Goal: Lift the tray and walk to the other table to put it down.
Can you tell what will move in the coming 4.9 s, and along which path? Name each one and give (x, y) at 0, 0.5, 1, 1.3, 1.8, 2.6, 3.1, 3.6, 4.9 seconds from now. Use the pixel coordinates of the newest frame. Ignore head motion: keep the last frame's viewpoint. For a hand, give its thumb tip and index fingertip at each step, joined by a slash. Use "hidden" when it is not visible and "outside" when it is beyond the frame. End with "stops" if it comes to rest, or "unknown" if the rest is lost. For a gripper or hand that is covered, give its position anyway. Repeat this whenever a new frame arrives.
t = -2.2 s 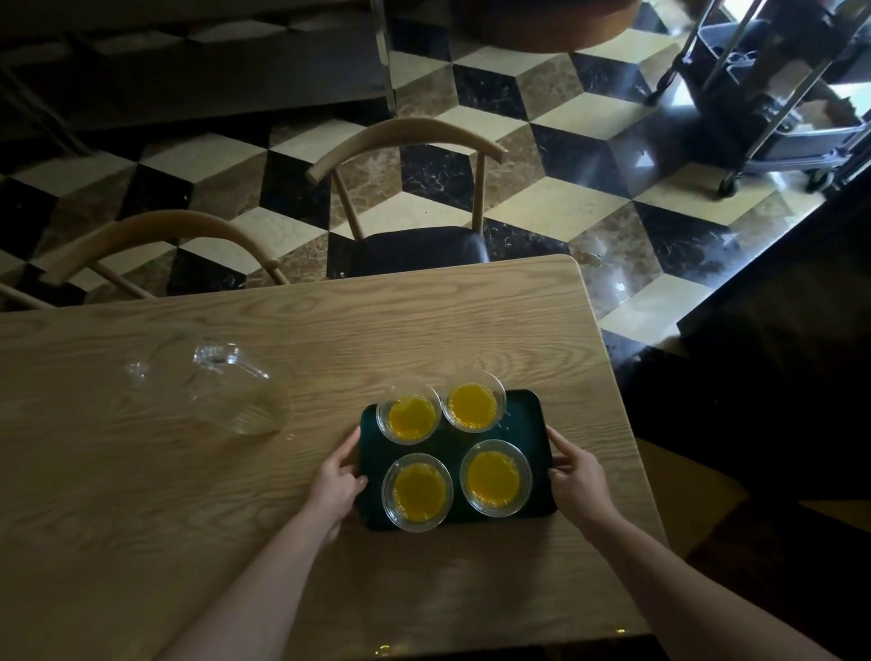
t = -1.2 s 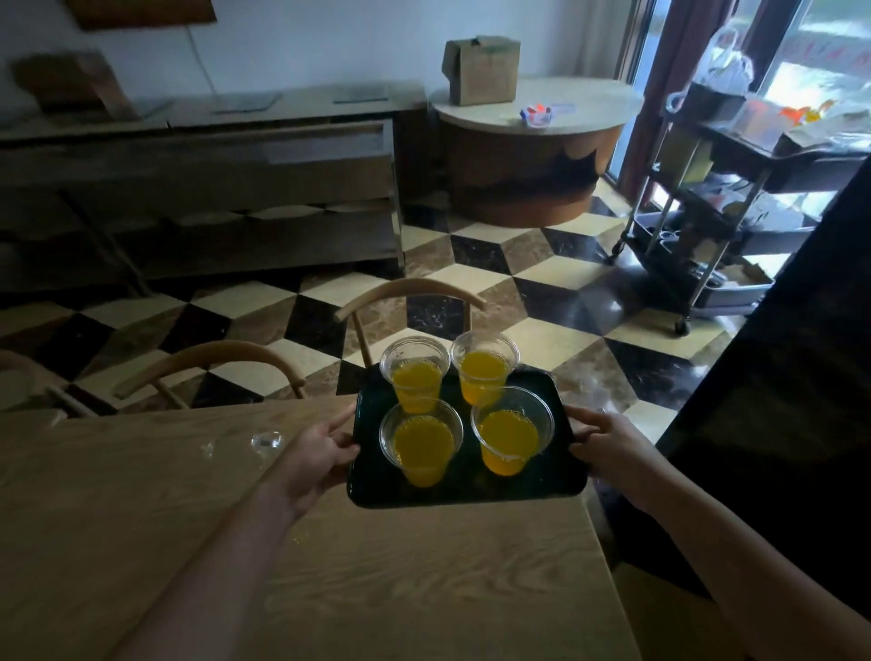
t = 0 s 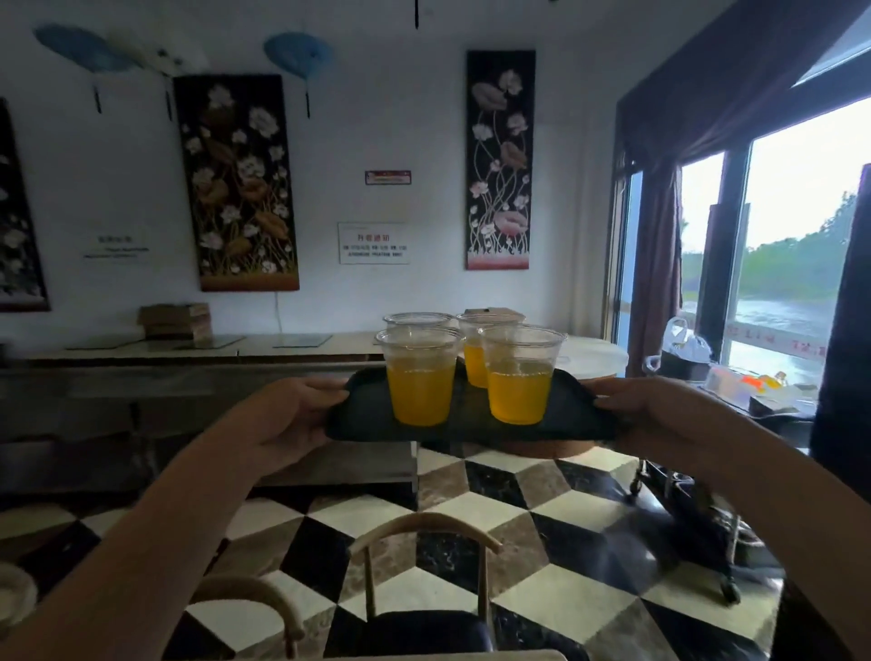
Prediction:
dark green tray: (470, 409) (433, 352) (366, 342) (334, 348) (178, 474) hidden hidden hidden hidden
clear plastic cup of orange juice: (480, 348) (439, 310) (372, 296) (337, 294) (173, 381) hidden hidden hidden hidden
clear plastic cup of orange juice: (421, 377) (382, 315) (307, 303) (263, 309) (2, 447) hidden hidden hidden hidden
clear plastic cup of orange juice: (520, 376) (485, 318) (419, 305) (392, 302) (268, 382) hidden hidden hidden hidden
left hand: (345, 403)/(362, 390) (302, 340)/(317, 338) (213, 328)/(234, 325) (140, 356)/(169, 347) outside unknown
right hand: (598, 413)/(566, 396) (563, 360)/(541, 355) (494, 339)/(483, 336) (461, 337)/(452, 332) (377, 393)/(340, 385) unknown

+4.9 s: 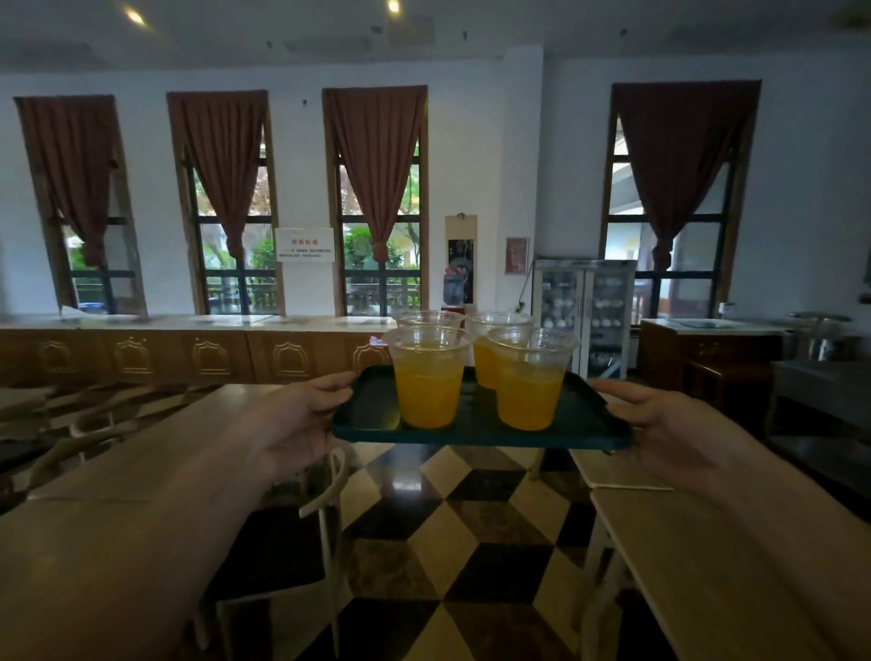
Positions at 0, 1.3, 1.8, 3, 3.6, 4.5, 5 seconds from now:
dark green tray: (478, 410) (487, 317) (483, 297) (525, 293) (556, 291) (609, 316) (619, 348)
clear plastic cup of orange juice: (427, 322) (470, 288) (470, 273) (518, 275) (555, 283) (614, 296) (627, 335)
clear plastic cup of orange juice: (489, 350) (490, 298) (486, 282) (528, 281) (561, 280) (621, 298) (635, 337)
clear plastic cup of orange juice: (427, 379) (470, 307) (470, 289) (517, 286) (553, 284) (607, 309) (615, 346)
clear plastic cup of orange juice: (529, 380) (503, 306) (496, 289) (535, 287) (564, 285) (617, 310) (624, 349)
left hand: (348, 401)/(363, 383) (443, 315)/(452, 309) (447, 294)/(452, 290) (500, 291)/(504, 287) (540, 287)/(547, 285) (596, 309)/(604, 306) (607, 343)/(616, 338)
right hand: (611, 414)/(583, 387) (530, 317)/(524, 310) (516, 298)/(513, 293) (550, 294)/(548, 290) (570, 294)/(571, 290) (620, 318)/(628, 313) (626, 357)/(635, 351)

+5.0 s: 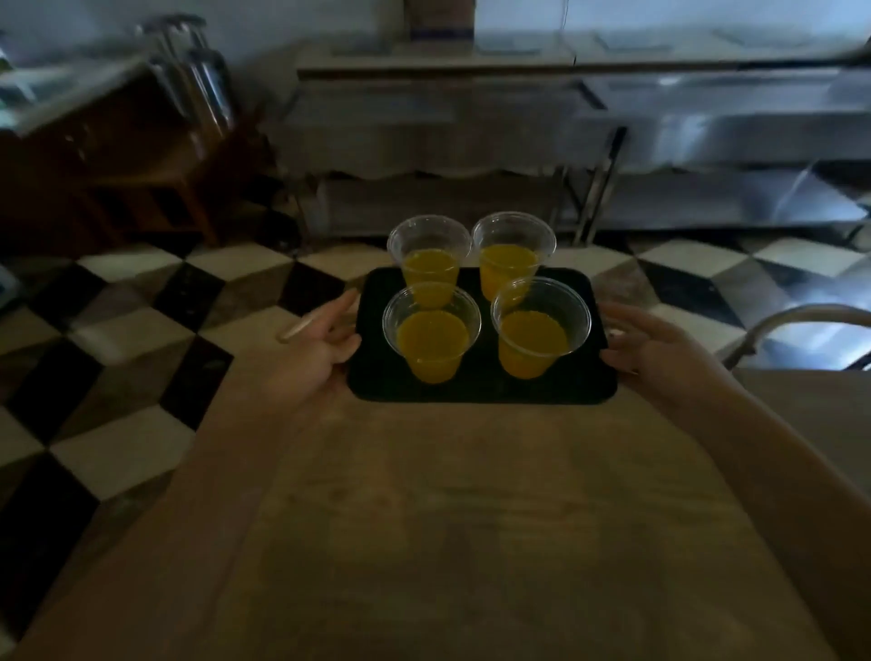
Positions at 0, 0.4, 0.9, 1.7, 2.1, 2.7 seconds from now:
dark green tray: (480, 337) (467, 457) (486, 574) (501, 524) (500, 491) (490, 502)
clear plastic cup of orange juice: (430, 263) (425, 401) (447, 519) (466, 485) (468, 451) (457, 460)
clear plastic cup of orange juice: (510, 256) (491, 397) (511, 517) (522, 482) (520, 449) (509, 458)
clear plastic cup of orange juice: (433, 335) (426, 477) (447, 607) (469, 557) (470, 516) (459, 525)
clear plastic cup of orange juice: (536, 330) (510, 473) (530, 607) (538, 556) (536, 515) (525, 523)
left hand: (359, 339)/(360, 295) (372, 470)/(379, 434) (391, 583)/(393, 552) (415, 537)/(417, 504) (419, 502)/(421, 469) (407, 513)/(409, 479)
right hand: (610, 360)/(590, 312) (567, 490)/(557, 437) (588, 621)/(571, 550) (593, 566)/(569, 499) (587, 526)/(571, 475) (575, 535)/(553, 479)

